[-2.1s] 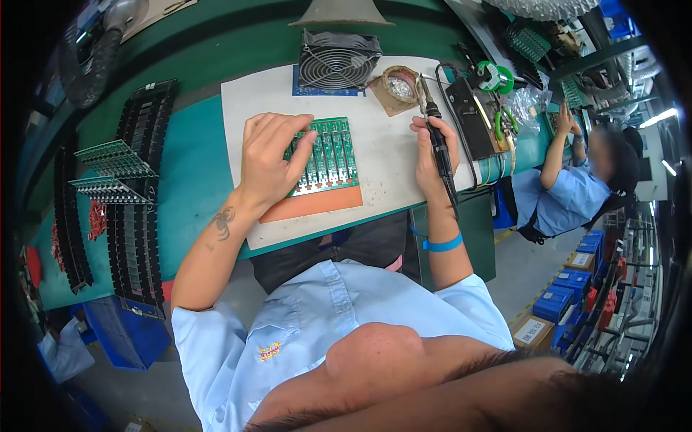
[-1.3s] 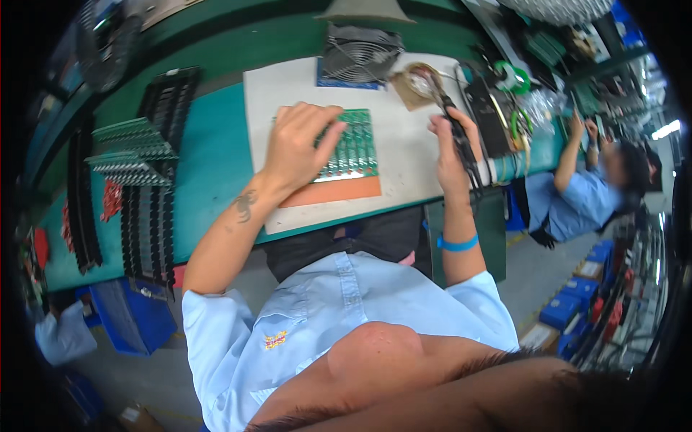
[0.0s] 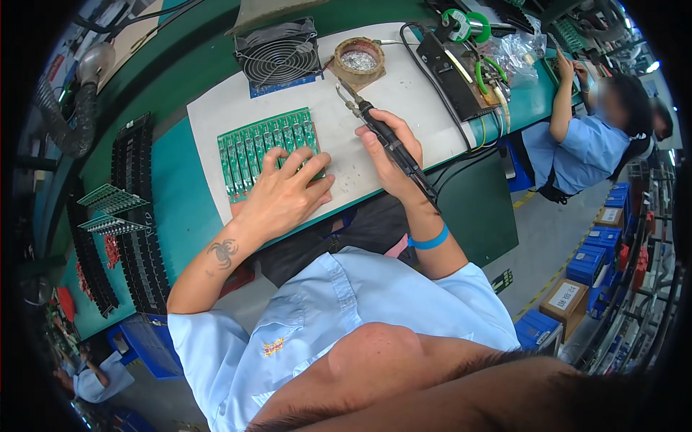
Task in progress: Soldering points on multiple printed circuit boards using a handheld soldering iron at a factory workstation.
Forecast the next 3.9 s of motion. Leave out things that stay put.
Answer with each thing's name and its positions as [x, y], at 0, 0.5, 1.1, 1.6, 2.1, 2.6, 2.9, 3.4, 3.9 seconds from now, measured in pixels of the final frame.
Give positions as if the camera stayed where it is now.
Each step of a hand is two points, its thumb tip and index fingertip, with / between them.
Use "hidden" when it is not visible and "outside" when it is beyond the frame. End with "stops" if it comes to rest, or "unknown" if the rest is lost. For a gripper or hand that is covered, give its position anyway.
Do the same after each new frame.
black soldering iron: [387, 138] [388, 142] [389, 169] [390, 169] [393, 154] [397, 105] [383, 118] [377, 127] [383, 145]
green circuit board panel: [270, 152] [273, 150] [272, 151] [271, 150] [271, 150] [270, 149] [267, 146] [247, 150] [252, 148]
orange backing board: [272, 178] [270, 173] [270, 175] [269, 175] [269, 175] [262, 170] [257, 169] [225, 161] [238, 161]
left hand: [324, 193]/[323, 179] [309, 162]/[312, 134] [305, 153]/[313, 125] unknown
right hand: [362, 137]/[370, 113] [366, 147]/[371, 122] [371, 178]/[366, 153] [369, 176]/[366, 153] [375, 162]/[374, 137] [372, 108]/[379, 84] [363, 124]/[368, 98] [358, 133]/[357, 109] [363, 161]/[357, 136]

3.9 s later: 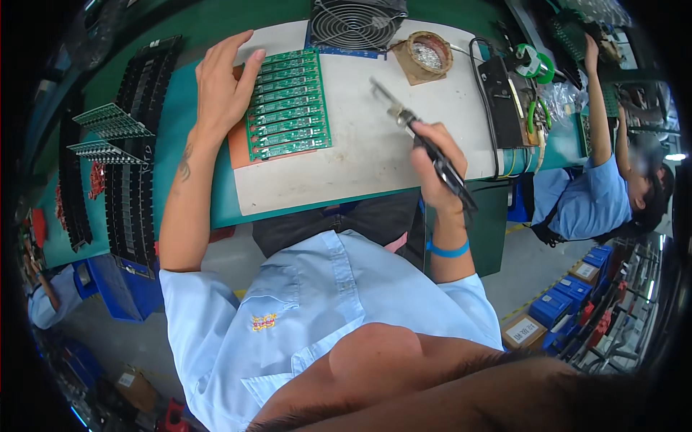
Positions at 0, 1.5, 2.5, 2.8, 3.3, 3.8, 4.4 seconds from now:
black soldering iron: [429, 147] [413, 153] [399, 204] [397, 206] [406, 202] [403, 199] [399, 195]
green circuit board panel: [288, 105] [313, 113] stops
orange backing board: [266, 113] [288, 110] stops
left hand: [262, 57]/[253, 36] [283, 79]/[280, 55] [283, 83]/[281, 60] unknown
right hand: [404, 155]/[407, 129] [396, 168]/[399, 140] [380, 217]/[379, 190] [380, 219]/[376, 192] [384, 215]/[384, 186] unknown

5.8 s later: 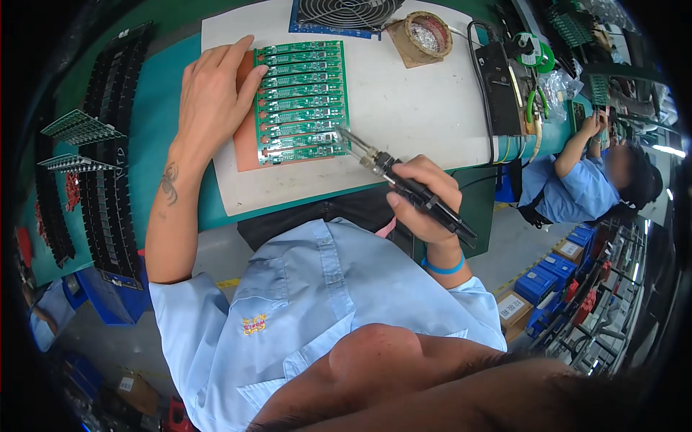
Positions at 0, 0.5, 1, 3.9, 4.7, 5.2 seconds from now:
black soldering iron: [409, 187] [416, 170] [424, 152] [398, 166] [449, 98] [404, 153]

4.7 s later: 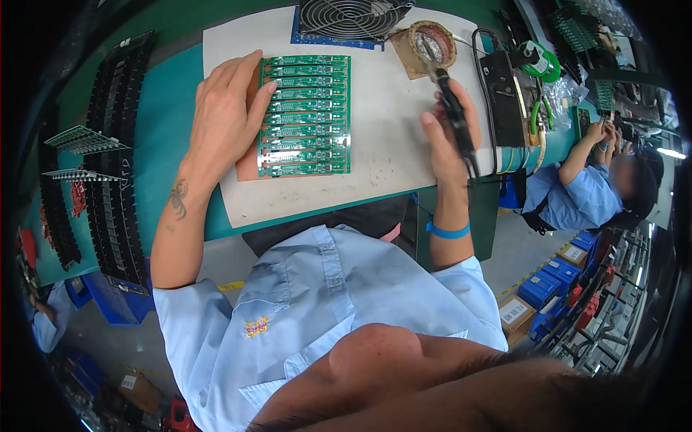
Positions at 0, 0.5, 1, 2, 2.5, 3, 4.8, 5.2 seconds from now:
black soldering iron: [452, 108] [406, 164] [402, 164] [403, 155] [402, 153] [402, 152] hidden [410, 159]
right hand: [423, 123]/[449, 95] [387, 181]/[388, 149] [383, 181]/[384, 148] [383, 172]/[386, 139] unknown

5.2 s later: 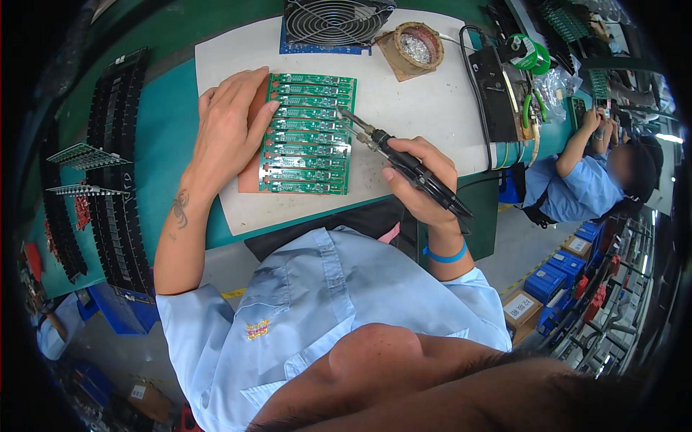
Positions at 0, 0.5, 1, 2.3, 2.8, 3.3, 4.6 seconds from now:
black soldering iron: [402, 161] [403, 150] [403, 149] [404, 137] [406, 136] [408, 135] [464, 91]
right hand: [385, 175]/[389, 143] [384, 164]/[388, 133] [384, 163]/[386, 132] [385, 151]/[387, 120] unknown

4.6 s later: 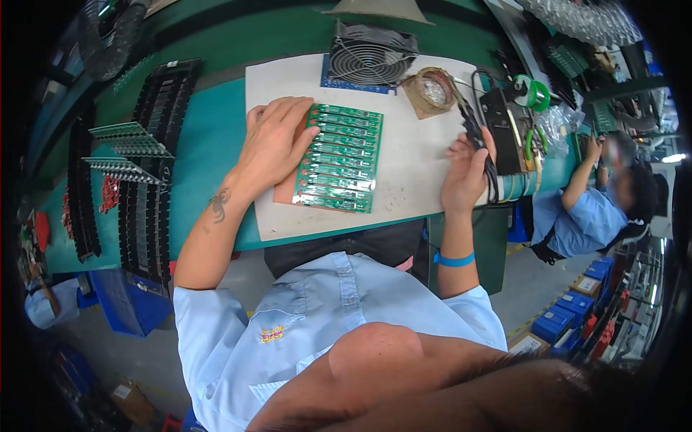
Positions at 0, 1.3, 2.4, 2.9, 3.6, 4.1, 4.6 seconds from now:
black soldering iron: [472, 127] [444, 106] [485, 102] [483, 107] stops
left hand: [312, 132]/[311, 105] [306, 131]/[305, 104] [430, 103]/[436, 90] [423, 94]/[415, 94] [431, 94]/[425, 88] stops
right hand: [481, 149]/[480, 128] [452, 129]/[452, 112] [492, 117]/[492, 99] [484, 126]/[487, 109] stops

